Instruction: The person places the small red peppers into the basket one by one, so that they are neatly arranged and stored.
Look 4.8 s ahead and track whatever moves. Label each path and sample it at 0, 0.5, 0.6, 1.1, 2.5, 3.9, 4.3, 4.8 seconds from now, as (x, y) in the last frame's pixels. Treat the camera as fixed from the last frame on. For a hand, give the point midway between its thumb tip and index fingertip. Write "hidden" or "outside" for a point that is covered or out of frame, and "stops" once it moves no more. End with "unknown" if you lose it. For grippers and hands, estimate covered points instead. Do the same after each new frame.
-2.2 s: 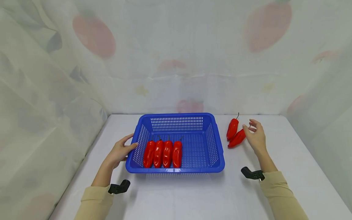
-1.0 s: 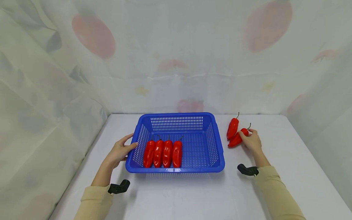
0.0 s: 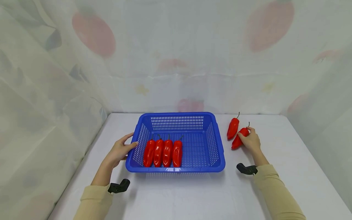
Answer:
small red pepper: (239, 139) (240, 140) (240, 139) (239, 134) (224, 121) (201, 127) (197, 132) (193, 136)
right hand: (242, 131) (242, 131) (241, 131) (240, 126) (225, 110) (197, 117) (192, 123) (188, 127)

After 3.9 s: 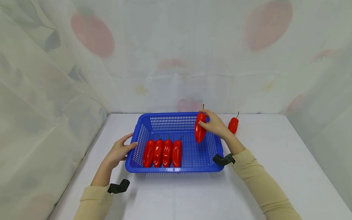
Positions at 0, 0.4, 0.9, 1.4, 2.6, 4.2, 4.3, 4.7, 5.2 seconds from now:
small red pepper: (200, 127) (196, 132) (193, 136) (189, 140) (188, 150) (187, 154) stops
right hand: (196, 117) (191, 123) (187, 127) (184, 132) (180, 142) (181, 146) (181, 145) (182, 143) (184, 140)

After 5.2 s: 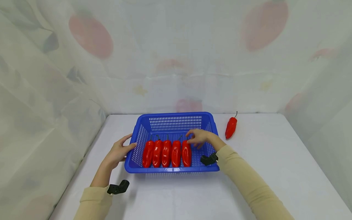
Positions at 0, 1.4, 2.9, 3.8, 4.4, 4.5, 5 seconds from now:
right hand: (183, 140) (204, 112) (233, 118) (232, 124) (231, 124) (231, 124) (230, 120)

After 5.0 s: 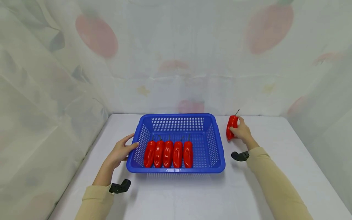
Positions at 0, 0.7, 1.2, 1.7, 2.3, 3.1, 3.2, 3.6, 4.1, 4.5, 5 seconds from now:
small red pepper: (232, 128) (227, 120) (223, 117) (217, 117) (205, 123) (199, 133) (199, 134) (198, 139) (197, 143) (197, 145) (198, 148)
right hand: (233, 122) (228, 114) (223, 110) (216, 110) (203, 117) (195, 127) (195, 128) (193, 133) (192, 137) (192, 140) (192, 143)

